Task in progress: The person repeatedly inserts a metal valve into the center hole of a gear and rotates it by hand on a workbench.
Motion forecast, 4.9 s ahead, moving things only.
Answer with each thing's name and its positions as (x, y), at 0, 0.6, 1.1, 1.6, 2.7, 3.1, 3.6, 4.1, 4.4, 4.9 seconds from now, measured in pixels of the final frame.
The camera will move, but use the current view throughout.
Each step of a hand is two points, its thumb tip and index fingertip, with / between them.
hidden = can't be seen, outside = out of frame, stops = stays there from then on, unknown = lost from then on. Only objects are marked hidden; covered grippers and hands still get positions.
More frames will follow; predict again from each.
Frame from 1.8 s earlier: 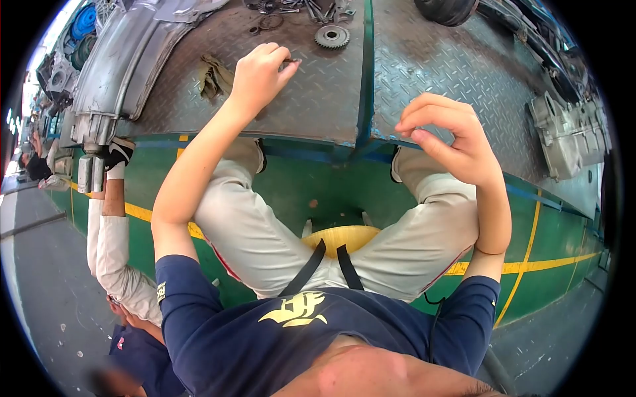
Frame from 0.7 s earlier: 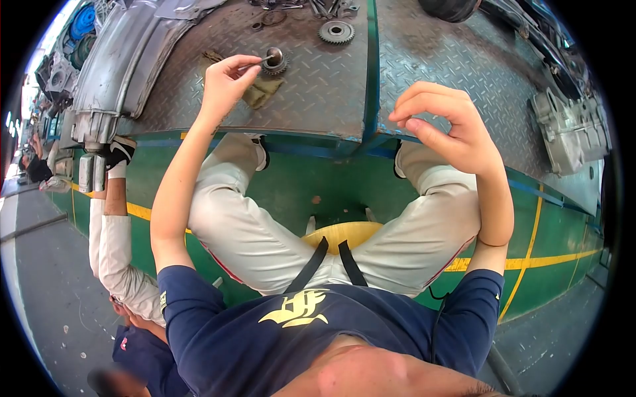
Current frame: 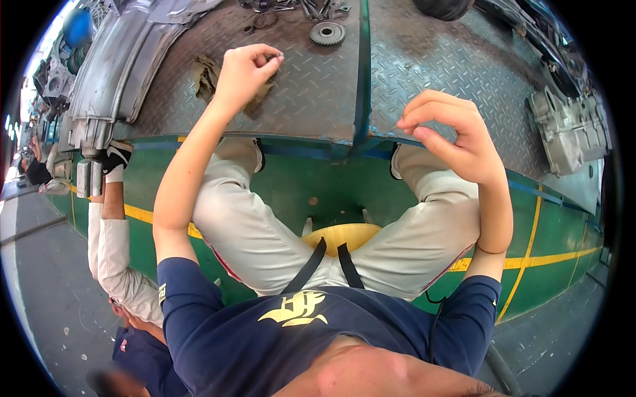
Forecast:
metal engine valve: (258, 61) (254, 59) (254, 71) hidden (262, 66) (288, 63) (258, 57) (258, 66) (260, 62) (258, 58)
left hand: (279, 60)/(275, 54) (240, 49)/(235, 59) (253, 83)/(248, 78) (282, 65)/(277, 60) (266, 89)/(268, 80) (291, 68)/(289, 60) (246, 45)/(242, 50) (258, 88)/(253, 85) (279, 90)/(274, 88) (261, 37)/(246, 40)

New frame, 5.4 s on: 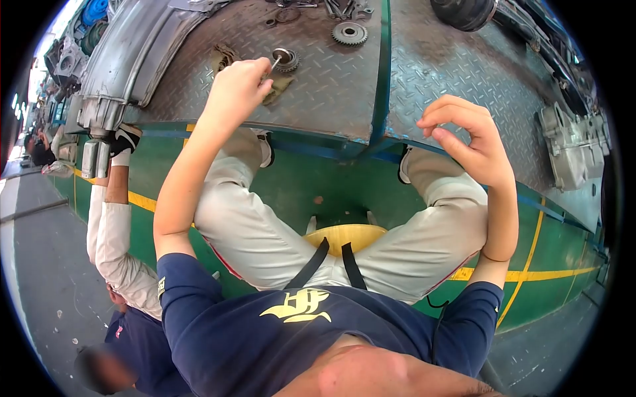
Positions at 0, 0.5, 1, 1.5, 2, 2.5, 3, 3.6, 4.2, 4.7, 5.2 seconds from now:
metal engine valve: (276, 62) (284, 51) (283, 53) (273, 56) (281, 62) (279, 56) (277, 52) (285, 67) (282, 51) (274, 61) (286, 66)
left hand: (268, 80)/(262, 76) (289, 73)/(283, 73) (284, 24)/(274, 25) (258, 54)/(251, 54) (282, 82)/(279, 76) (315, 49)/(310, 43) (264, 47)/(264, 49) (298, 97)/(298, 86) (285, 32)/(279, 31) (261, 77)/(265, 69) (296, 98)/(300, 86)
right hand: (436, 133)/(426, 126) (440, 134)/(431, 127) (446, 136)/(437, 129) (433, 132)/(422, 126) (434, 136)/(424, 130) (453, 144)/(444, 134) (445, 138)/(436, 131) (443, 137)/(435, 129) (458, 141)/(449, 132) (437, 133)/(427, 124) (440, 135)/(428, 124)

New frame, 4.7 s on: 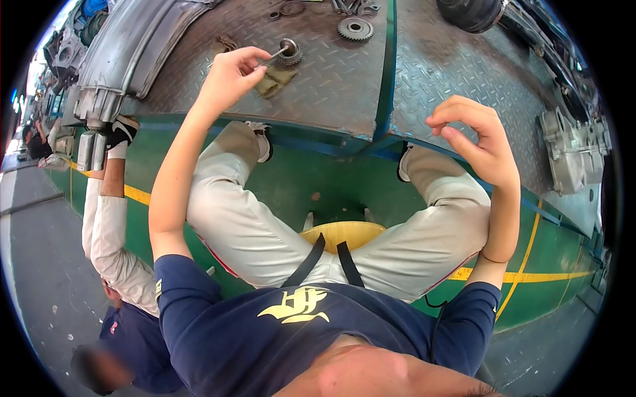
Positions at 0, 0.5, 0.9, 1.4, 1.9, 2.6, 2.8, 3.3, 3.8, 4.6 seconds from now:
metal engine valve: (278, 54) (290, 59) (289, 43) (284, 42) (276, 54) (290, 47) (287, 47) (281, 46) (283, 54) (285, 53)
left hand: (264, 69)/(268, 61) (299, 91)/(304, 79) (312, 64)/(315, 55) (281, 23)/(279, 25) (268, 69)/(268, 63) (308, 69)/(312, 60) (311, 48)/(311, 41) (263, 40)/(261, 44) (278, 73)/(278, 65) (302, 24)/(299, 23)
right hand: (445, 132)/(435, 123) (447, 134)/(436, 123) (463, 139)/(453, 129) (460, 136)/(448, 124) (454, 132)/(442, 122) (464, 140)/(454, 130) (468, 142)/(458, 132) (468, 142)/(458, 131) (464, 142)/(452, 131) (468, 144)/(458, 133)

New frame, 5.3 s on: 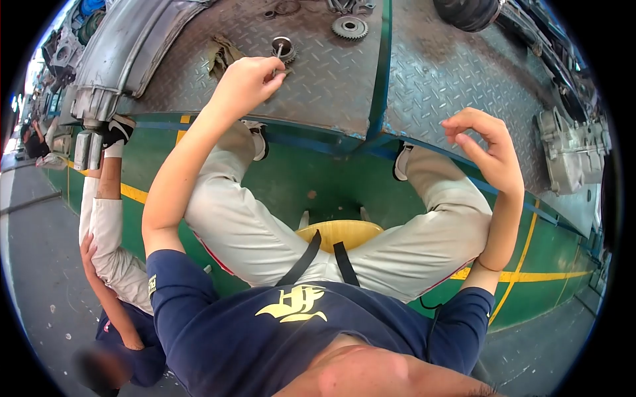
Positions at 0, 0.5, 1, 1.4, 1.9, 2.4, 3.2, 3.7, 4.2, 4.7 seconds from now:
metal engine valve: (279, 52) (277, 47) (275, 43) (273, 51) hidden hidden (275, 39) (275, 34) (293, 41) (287, 48)
left hand: (281, 76)/(281, 69) (308, 55)/(311, 48) (256, 42)/(254, 42) (273, 79)/(272, 69) (286, 53)/(291, 35) (269, 37)/(271, 29) (359, 204)/(361, 201) (347, 195)/(350, 187) (329, 190)/(333, 185) (348, 201)/(360, 189)

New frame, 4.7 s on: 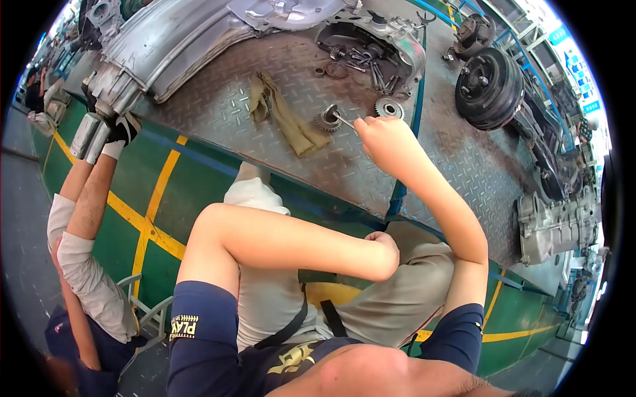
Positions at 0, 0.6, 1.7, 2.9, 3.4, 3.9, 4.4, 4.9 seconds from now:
metal engine valve: (342, 119) (330, 112) (343, 107) (332, 101) (345, 108) (346, 123) (332, 105) (333, 102)
left hand: (356, 270)/(365, 260) (342, 269)/(344, 261) (343, 253)/(345, 246) (362, 251)/(366, 244) (355, 256)/(356, 251) (355, 258)/(357, 251) (351, 257)/(355, 250) (354, 259)/(361, 251)
right hand: (368, 141)/(368, 132) (338, 140)/(338, 134) (360, 96)/(364, 98) (325, 78)/(329, 75) (363, 101)/(367, 101) (367, 139)/(374, 135) (334, 134)/(331, 128) (300, 103)/(306, 99)

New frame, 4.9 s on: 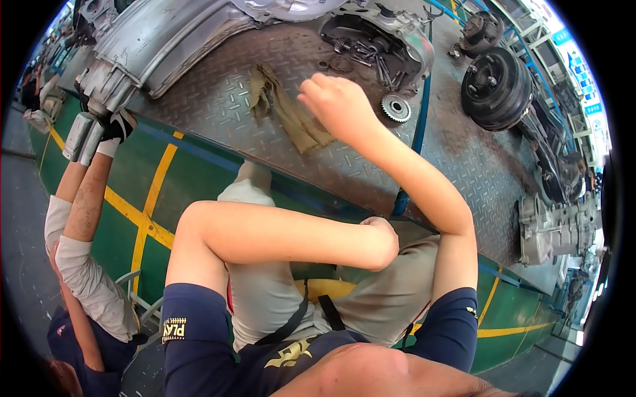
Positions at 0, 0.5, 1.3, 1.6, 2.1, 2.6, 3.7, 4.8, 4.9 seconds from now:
metal engine valve: (339, 99) (339, 95) (351, 115) (346, 119) hidden hidden (353, 110) (344, 111) (338, 110)
left hand: (358, 260)/(364, 252) (359, 256)/(364, 248) (357, 257)/(361, 247) (355, 257)/(360, 249) (366, 256)/(371, 251) (375, 256)/(376, 253) (373, 248)/(373, 245) (364, 256)/(367, 249) (364, 256)/(367, 250)
right hand: (304, 100)/(311, 95) (336, 68)/(344, 72) (378, 130)/(374, 120) (362, 146)/(369, 140) (328, 127)/(323, 119) (302, 97)/(306, 92) (376, 114)/(378, 116) (357, 118)/(366, 116) (349, 114)/(360, 112)

